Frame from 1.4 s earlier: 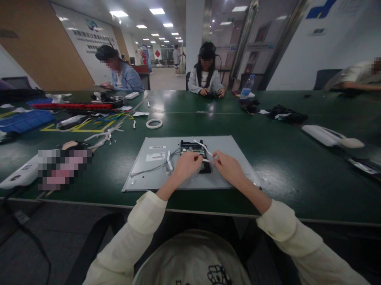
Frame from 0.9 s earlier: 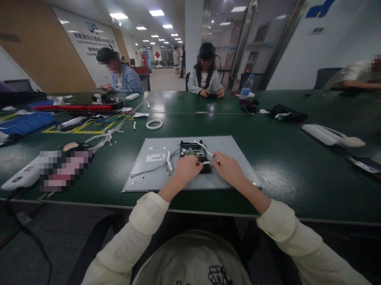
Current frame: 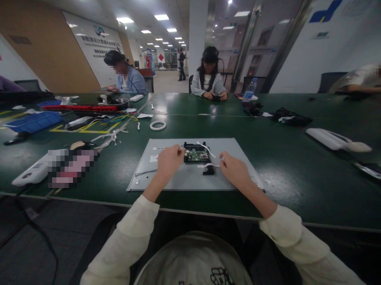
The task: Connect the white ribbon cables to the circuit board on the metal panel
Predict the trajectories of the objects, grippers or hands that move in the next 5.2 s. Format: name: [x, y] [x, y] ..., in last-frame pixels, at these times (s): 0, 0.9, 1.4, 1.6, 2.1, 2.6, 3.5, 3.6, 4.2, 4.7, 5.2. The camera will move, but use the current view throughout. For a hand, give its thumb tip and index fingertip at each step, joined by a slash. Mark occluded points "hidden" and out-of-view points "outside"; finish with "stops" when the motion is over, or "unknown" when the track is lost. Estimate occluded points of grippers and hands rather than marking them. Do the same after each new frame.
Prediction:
white ribbon strip: hidden [173, 163] [174, 163] [173, 163] [173, 163] [174, 163] [173, 160] [174, 160] [173, 161] [176, 155] [173, 153]
left hand: [183, 151]/[180, 155] [171, 153]/[173, 152] [170, 155]/[175, 154] [170, 155]/[176, 155] [169, 155]/[174, 153] [171, 154]/[174, 154] [171, 153]/[174, 152] [171, 153]/[174, 152] [171, 154]/[175, 152] [170, 152]/[174, 150] [174, 157]/[178, 153]
right hand: [222, 162]/[221, 159] [187, 164]/[181, 158] [188, 165]/[181, 159] [188, 164]/[180, 159] [188, 164]/[181, 160] [188, 165]/[181, 160] [178, 181]/[172, 173] [178, 181]/[172, 174] [178, 167]/[178, 169] [181, 154]/[180, 154] [182, 151]/[180, 152]

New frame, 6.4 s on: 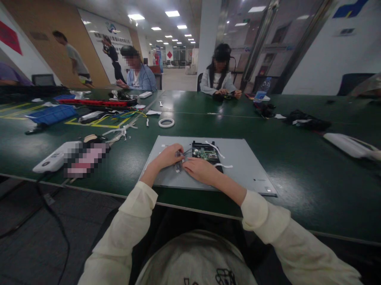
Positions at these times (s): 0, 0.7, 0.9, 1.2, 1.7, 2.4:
gray metal panel: [205, 165] [205, 165] [205, 165] [205, 165] [206, 166] [235, 155]
circuit board in black bracket with wires: [205, 154] [205, 154] [205, 154] [205, 154] [205, 154] [228, 142]
white ribbon strip: [182, 158] [183, 161] [184, 163] [184, 164] [182, 157] [205, 136]
left hand: [183, 157]/[184, 155] [183, 159]/[184, 154] [183, 159]/[184, 154] [183, 158]/[184, 153] [182, 150]/[184, 147] [183, 150]/[185, 143]
right hand: [185, 170]/[185, 170] [184, 185]/[184, 179] [184, 188]/[185, 182] [184, 187]/[185, 186] [182, 189]/[176, 177] [198, 154]/[195, 147]

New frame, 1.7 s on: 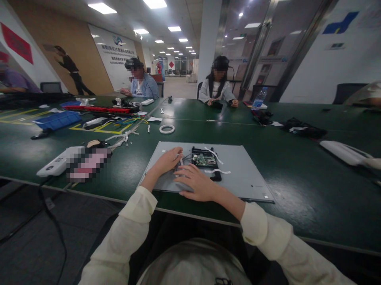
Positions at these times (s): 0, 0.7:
gray metal panel: [204, 172] [233, 161]
circuit board in black bracket with wires: [204, 159] [226, 148]
white ribbon strip: [182, 162] [204, 143]
right hand: [181, 195]/[176, 182] [197, 160]/[195, 153]

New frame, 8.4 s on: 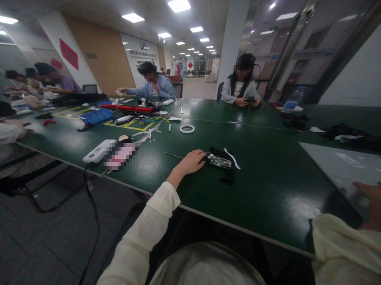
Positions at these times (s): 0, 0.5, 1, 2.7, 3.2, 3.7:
gray metal panel: hidden hidden [344, 173] hidden hidden [359, 175]
left hand: [205, 162]/[207, 157] [205, 162]/[208, 157] [205, 162]/[207, 157] [218, 144]/[227, 149] [211, 146]/[212, 151] [212, 154]/[210, 155]

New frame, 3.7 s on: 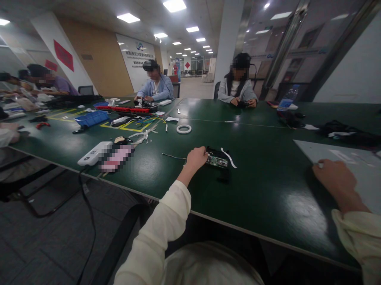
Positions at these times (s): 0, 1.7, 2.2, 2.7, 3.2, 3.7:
gray metal panel: [350, 171] [354, 194] [345, 196] [337, 193] [318, 198] [308, 201]
right hand: [315, 164]/[319, 164] [285, 168]/[295, 167] [319, 170]/[310, 164] [291, 187]/[296, 179] [268, 189]/[272, 178] [249, 194]/[253, 180]

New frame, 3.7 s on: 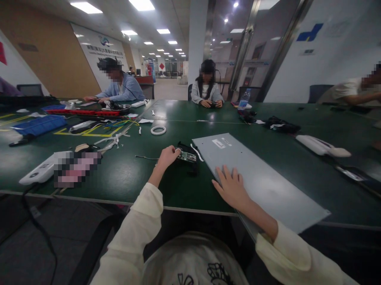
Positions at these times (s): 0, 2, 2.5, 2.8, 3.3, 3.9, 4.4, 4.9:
gray metal panel: [253, 178] [243, 195] [231, 190] [225, 188] [214, 173] [207, 162] stops
circuit board in black bracket with wires: [188, 155] [207, 159] [194, 162] [189, 162] [185, 159] [183, 155] stops
white ribbon strip: hidden [185, 157] [171, 165] [167, 166] [164, 171] [165, 169] stops
left hand: [179, 150]/[176, 154] [188, 142]/[190, 145] [172, 148]/[173, 152] [166, 150]/[167, 152] [158, 154]/[157, 157] [157, 155]/[155, 158] [159, 153]/[157, 158] [167, 140]/[171, 143]
right hand: [215, 182]/[218, 169] [285, 222]/[313, 207] unknown

